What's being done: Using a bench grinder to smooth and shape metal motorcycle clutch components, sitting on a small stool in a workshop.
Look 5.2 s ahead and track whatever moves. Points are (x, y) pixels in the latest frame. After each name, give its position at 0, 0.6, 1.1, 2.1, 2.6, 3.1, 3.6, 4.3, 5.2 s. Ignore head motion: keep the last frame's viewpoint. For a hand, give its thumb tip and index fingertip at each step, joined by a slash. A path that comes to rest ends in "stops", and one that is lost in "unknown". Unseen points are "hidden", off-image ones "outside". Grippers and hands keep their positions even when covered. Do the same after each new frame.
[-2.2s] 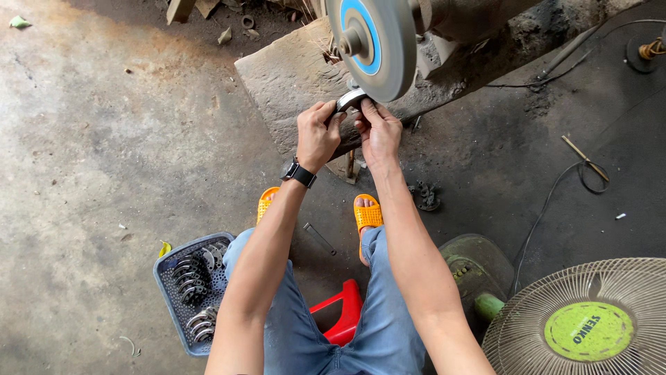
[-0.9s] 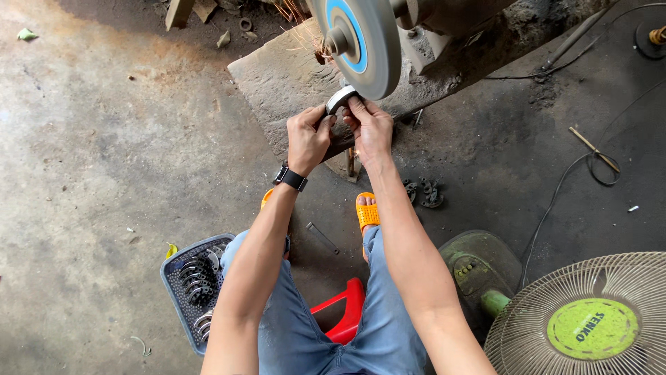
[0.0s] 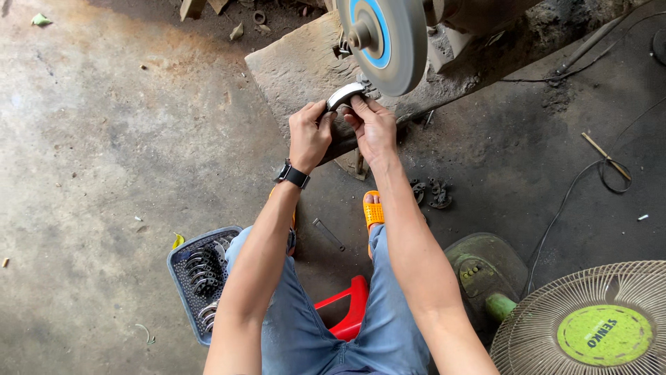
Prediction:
curved metal clutch shoe: (344, 94) (358, 93) (357, 93) (353, 100) (378, 101) stops
left hand: (332, 118)/(330, 121) (348, 118)/(348, 114) (348, 115)/(350, 109) (341, 118)/(337, 111) (376, 120)/(377, 111) (380, 113)/(379, 103) (382, 108)/(383, 101) (379, 110)/(378, 102) (384, 105)/(382, 97)
right hand: (353, 96)/(352, 97) (366, 96)/(364, 96) (368, 98)/(366, 99) (363, 102)/(363, 99) (391, 93)/(390, 94) (400, 91)/(399, 90) stops

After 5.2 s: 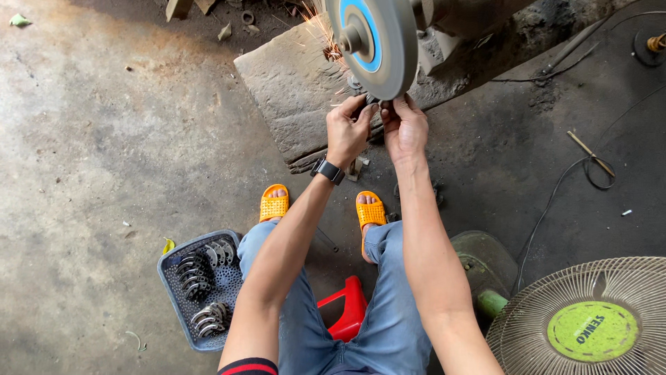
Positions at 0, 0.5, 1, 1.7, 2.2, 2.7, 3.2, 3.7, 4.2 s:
curved metal clutch shoe: (375, 101) (377, 101) (357, 102) (369, 99) (371, 100) (365, 101) (356, 102) (359, 95) (360, 95)
left hand: (378, 107)/(375, 99) (378, 105)/(378, 101) (350, 120)/(346, 113) (369, 107)/(367, 104) (369, 113)/(370, 110) (362, 116)/(362, 114) (345, 119)/(343, 112) (355, 107)/(352, 105) (356, 109)/(352, 110)
right hand: (398, 93)/(396, 94) (400, 93)/(397, 94) (370, 103)/(368, 101) (388, 94)/(386, 94) (389, 92)/(386, 94) (380, 93)/(379, 93) (366, 106)/(365, 104) (377, 98)/(375, 96) (376, 97)/(376, 96)

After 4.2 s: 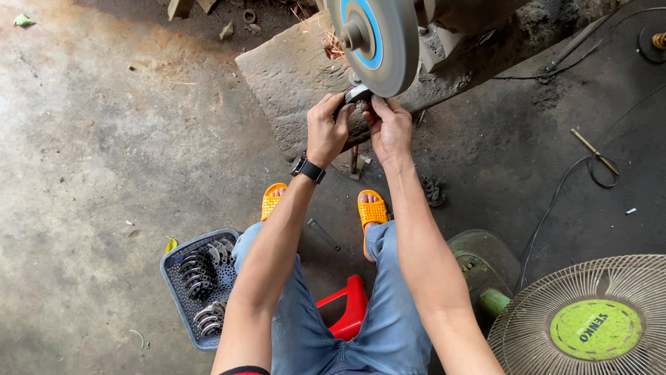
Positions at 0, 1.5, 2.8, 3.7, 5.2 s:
curved metal clutch shoe: (358, 93) (352, 94) (352, 93) (334, 94) (343, 93)
left hand: (354, 107)/(350, 108) (345, 112)/(341, 116) (343, 115)/(341, 117) (322, 115)/(321, 114) (333, 116)/(334, 113)
right hand: (374, 95)/(373, 94) (367, 97)/(365, 98) (363, 97)/(362, 97) (344, 100)/(342, 100) (352, 96)/(351, 100)

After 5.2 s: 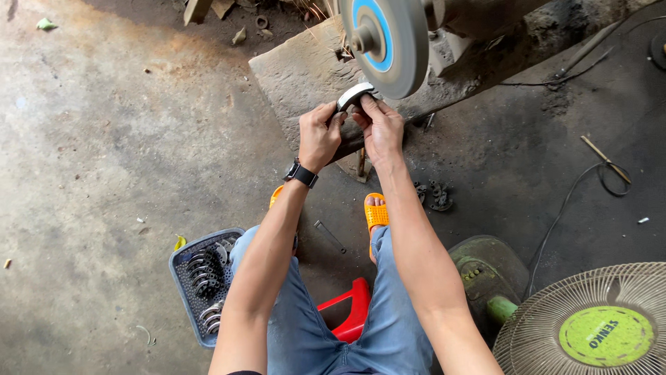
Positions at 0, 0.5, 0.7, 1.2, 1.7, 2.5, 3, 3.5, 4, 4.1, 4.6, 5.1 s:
curved metal clutch shoe: (355, 94) (365, 98) (359, 96) (364, 96) (347, 105) (369, 106) (387, 100) (354, 106) (400, 104) (398, 103) (371, 105) (369, 115)
left hand: (345, 116)/(345, 113) (359, 119)/(359, 115) (348, 119)/(349, 115) (355, 116)/(353, 116) (337, 125)/(334, 119) (360, 124)/(357, 115) (381, 104)/(378, 104) (343, 120)/(339, 114) (385, 110)/(386, 116) (382, 109)/(386, 110) (366, 123)/(369, 118) (357, 136)/(354, 126)
right hand: (364, 97)/(362, 101) (378, 100)/(376, 100) (366, 100)/(365, 101) (374, 100)/(372, 102) (357, 107)/(356, 105) (383, 111)/(381, 109) (401, 100)/(400, 102) (364, 112)/(364, 109) (407, 109)/(404, 113) (405, 107)/(402, 111) (384, 100)/(384, 102) (377, 115)/(376, 111)

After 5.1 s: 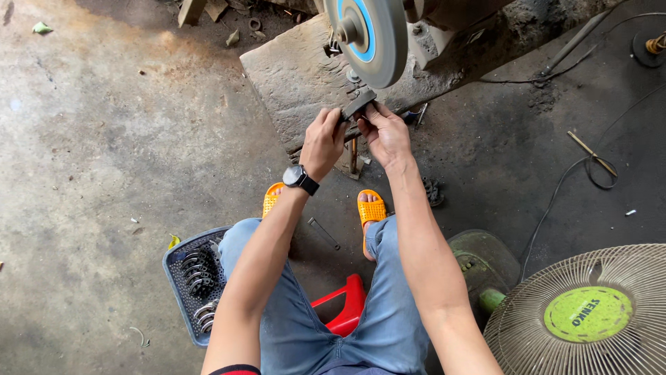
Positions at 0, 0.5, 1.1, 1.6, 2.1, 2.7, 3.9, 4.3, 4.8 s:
curved metal clutch shoe: (358, 104) (371, 91) (358, 97) (334, 151) (322, 263) (320, 277) (379, 107) (375, 90) (355, 108)
left hand: (347, 125)/(344, 115) (362, 98)/(361, 90) (349, 113)/(346, 100) (333, 186)/(327, 166) (322, 297)/(319, 282) (328, 313)/(325, 292) (369, 120)/(365, 109) (373, 98)/(370, 92) (347, 130)/(345, 122)
right hand: (366, 104)/(365, 101) (384, 90)/(383, 89) (371, 97)/(371, 96) (341, 145)/(339, 142) (331, 255)/(330, 249) (325, 271)/(324, 267) (392, 110)/(392, 109) (394, 85)/(393, 88) (367, 106)/(366, 108)

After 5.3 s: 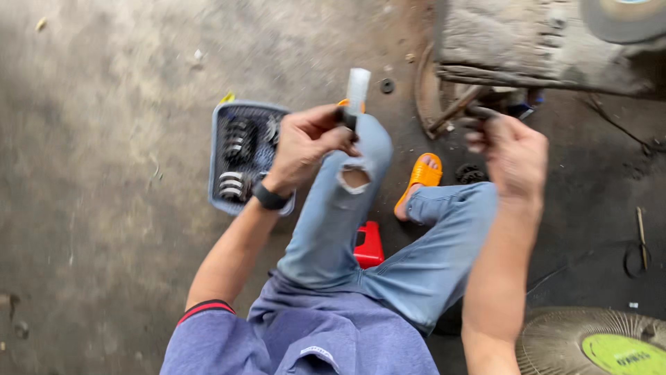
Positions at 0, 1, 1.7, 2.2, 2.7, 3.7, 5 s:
curved metal clutch shoe: (356, 97) (272, 117) hidden hidden hidden (290, 122) (290, 122)
curved metal clutch shoe: hidden hidden (462, 197) (462, 197) (479, 191) (573, 67) (562, 44)
left hand: (351, 137)/(353, 125) (284, 125)/(280, 138) (283, 141)/(282, 137) unknown
right hand: (490, 122)/(479, 128) (511, 133)/(504, 136) (481, 225)/(475, 225) (484, 197)/(482, 199) (503, 193)/(497, 197) (590, 72)/(596, 70) (589, 50)/(581, 51)

